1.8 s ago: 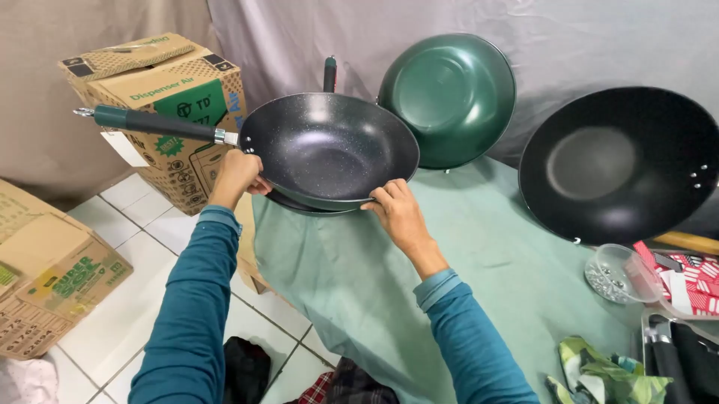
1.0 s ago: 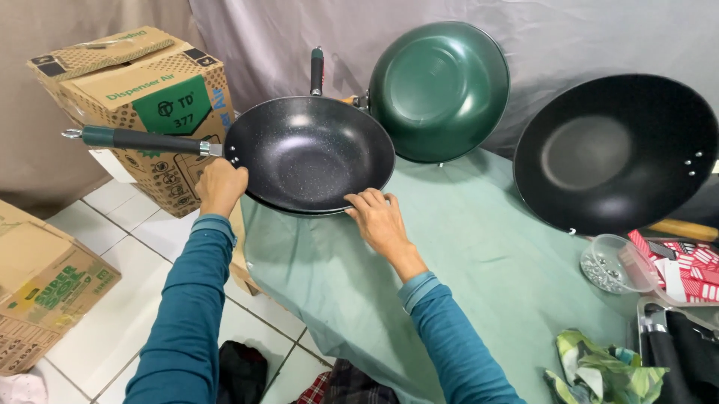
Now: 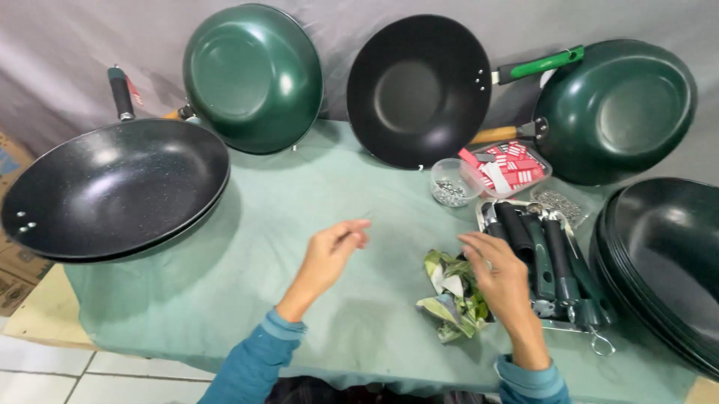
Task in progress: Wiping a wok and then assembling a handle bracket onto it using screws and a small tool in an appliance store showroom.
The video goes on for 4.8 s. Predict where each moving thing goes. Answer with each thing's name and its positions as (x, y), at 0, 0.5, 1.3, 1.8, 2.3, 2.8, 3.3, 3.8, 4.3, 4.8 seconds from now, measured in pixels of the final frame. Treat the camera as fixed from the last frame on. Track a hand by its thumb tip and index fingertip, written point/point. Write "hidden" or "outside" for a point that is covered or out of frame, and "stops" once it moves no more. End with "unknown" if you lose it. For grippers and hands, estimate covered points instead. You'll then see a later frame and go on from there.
green wok without handle: (681, 258) outside outside outside (517, 178) (386, 223) (373, 228) (380, 215) (364, 181) (325, 215)
left hand: (355, 236)/(368, 227) (559, 245)/(575, 249) (661, 239)/(640, 260) (639, 222)/(620, 215) (428, 220)/(430, 208) (338, 272)/(340, 268) (327, 269)/(282, 240) (367, 277)/(357, 272) (316, 249)/(322, 277) (264, 249)/(287, 236)
right hand: (466, 250)/(460, 239) (625, 263)/(621, 277) (661, 275)/(656, 280) (635, 248)/(644, 260) (454, 247)/(444, 244) (363, 285)/(354, 285) (354, 286)/(354, 289) (388, 269)/(382, 273) (398, 259)/(413, 224) (394, 273)/(405, 242)

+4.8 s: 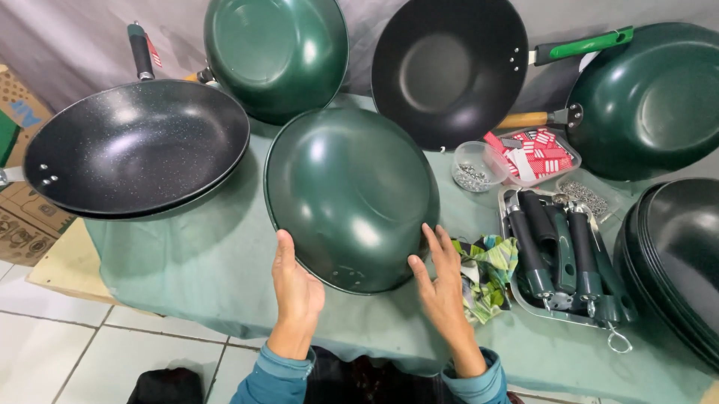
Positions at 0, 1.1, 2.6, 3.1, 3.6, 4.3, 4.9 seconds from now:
green wok without handle: (352, 200) (366, 192) (373, 189) (369, 186) stops
chrome handle bracket: hidden hidden hidden hidden (570, 177) (477, 207) (393, 242)
left hand: (280, 233)/(302, 219) (326, 233)/(357, 223) (378, 244)/(360, 279) (376, 244)/(374, 267) (377, 241)/(373, 264) (382, 236)/(393, 230) (378, 233)/(396, 239)
right hand: (414, 258)/(424, 226) (400, 258)/(420, 204) (558, 207)/(541, 191) (566, 203)/(549, 184) (584, 179)/(584, 160) (482, 220)/(493, 217) (398, 266)/(387, 260)

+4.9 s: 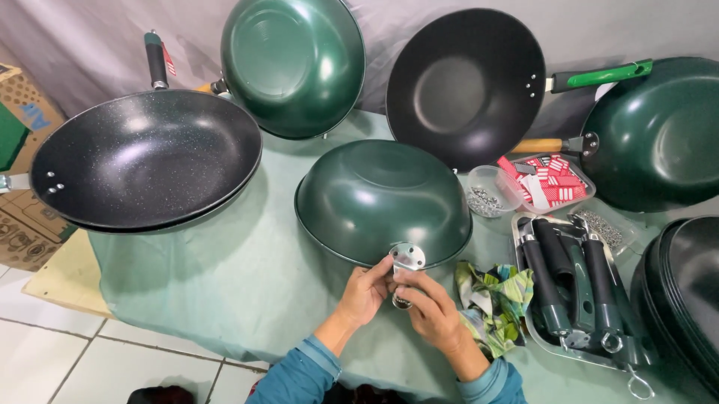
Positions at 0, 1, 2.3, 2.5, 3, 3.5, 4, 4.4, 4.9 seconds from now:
chrome handle bracket: (406, 269) (398, 275) (394, 274) stops
left hand: (390, 258)/(407, 265) (390, 259)/(402, 264) (390, 259)/(395, 264) (389, 259)/(394, 262) (390, 260)/(396, 261) (388, 260)/(395, 258) stops
right hand: (412, 296)/(401, 290) (414, 289)/(398, 279) (399, 291)/(395, 274) (398, 288)/(396, 272) (401, 288)/(397, 267) (402, 288)/(397, 265) (400, 289)/(398, 265) stops

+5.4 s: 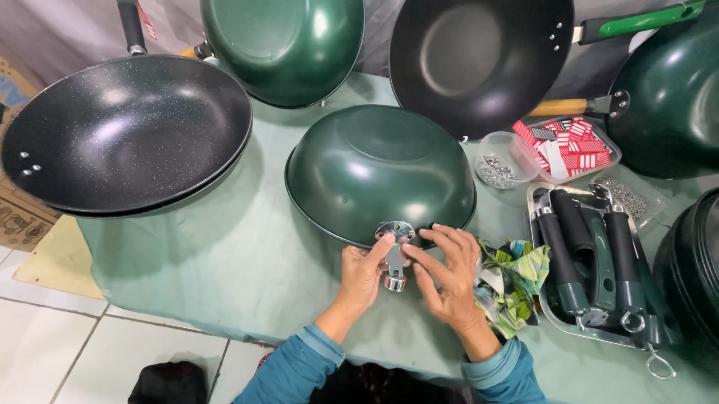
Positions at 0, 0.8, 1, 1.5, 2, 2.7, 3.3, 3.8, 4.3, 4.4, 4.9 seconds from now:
left hand: (393, 236)/(395, 238) (391, 234)/(404, 252) (392, 234)/(406, 247) (393, 233)/(406, 246) (393, 233)/(405, 248) (393, 234)/(405, 248) (392, 234)/(405, 248) (393, 234)/(401, 249) (396, 238)/(398, 235) stops
right hand: (416, 263)/(404, 248) (493, 166)/(492, 158) (493, 166)/(484, 161) (493, 167)/(489, 168) (491, 162)/(483, 158) (488, 155)/(483, 158) (487, 157)/(482, 161) (499, 143)/(496, 146) (445, 284)/(440, 280) (435, 285)/(429, 283) (439, 263)/(434, 252)

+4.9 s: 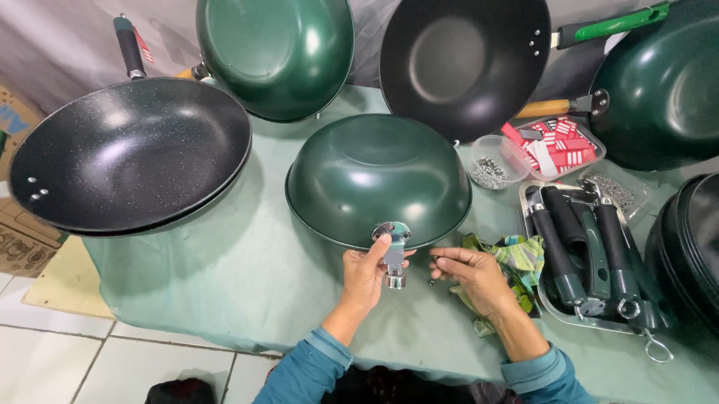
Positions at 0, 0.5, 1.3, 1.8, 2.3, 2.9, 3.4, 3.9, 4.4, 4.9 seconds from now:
small metal nut: (433, 282) (433, 282) (433, 282) (433, 282) (433, 282) (434, 273) (436, 265) (397, 228) hidden hidden
left hand: (391, 239)/(396, 238) (396, 238)/(398, 234) (400, 239)/(402, 238) (401, 237)/(403, 237) (397, 240)/(399, 238) (394, 239)/(404, 246) (394, 239)/(402, 254) (393, 243)/(394, 244) stops
right hand: (439, 264)/(433, 254) (411, 233)/(412, 219) (404, 235)/(400, 225) (398, 230)/(392, 223) (401, 224)/(393, 221) (435, 284)/(431, 272) (438, 274)/(435, 263) (402, 227)/(398, 226) stops

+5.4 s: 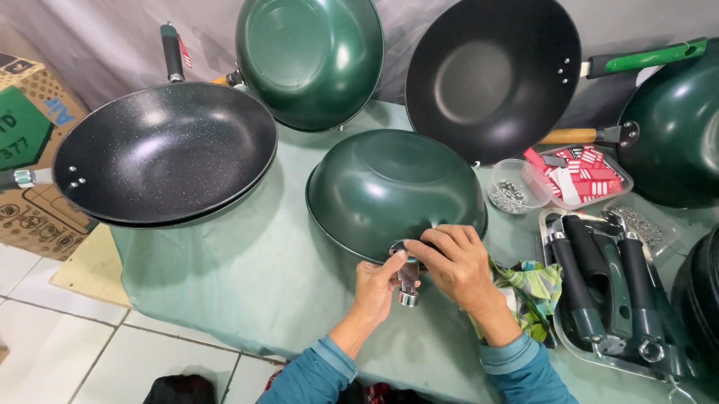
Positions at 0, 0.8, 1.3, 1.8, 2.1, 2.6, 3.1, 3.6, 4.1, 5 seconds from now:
right hand: (415, 244)/(407, 244) (412, 247)/(405, 242) (410, 247)/(411, 241) (413, 246)/(412, 243) (413, 245)/(410, 244) (414, 246)/(413, 246) (415, 247)/(416, 245) (424, 246)/(414, 242) (450, 251)/(424, 261) (415, 246)/(413, 247)

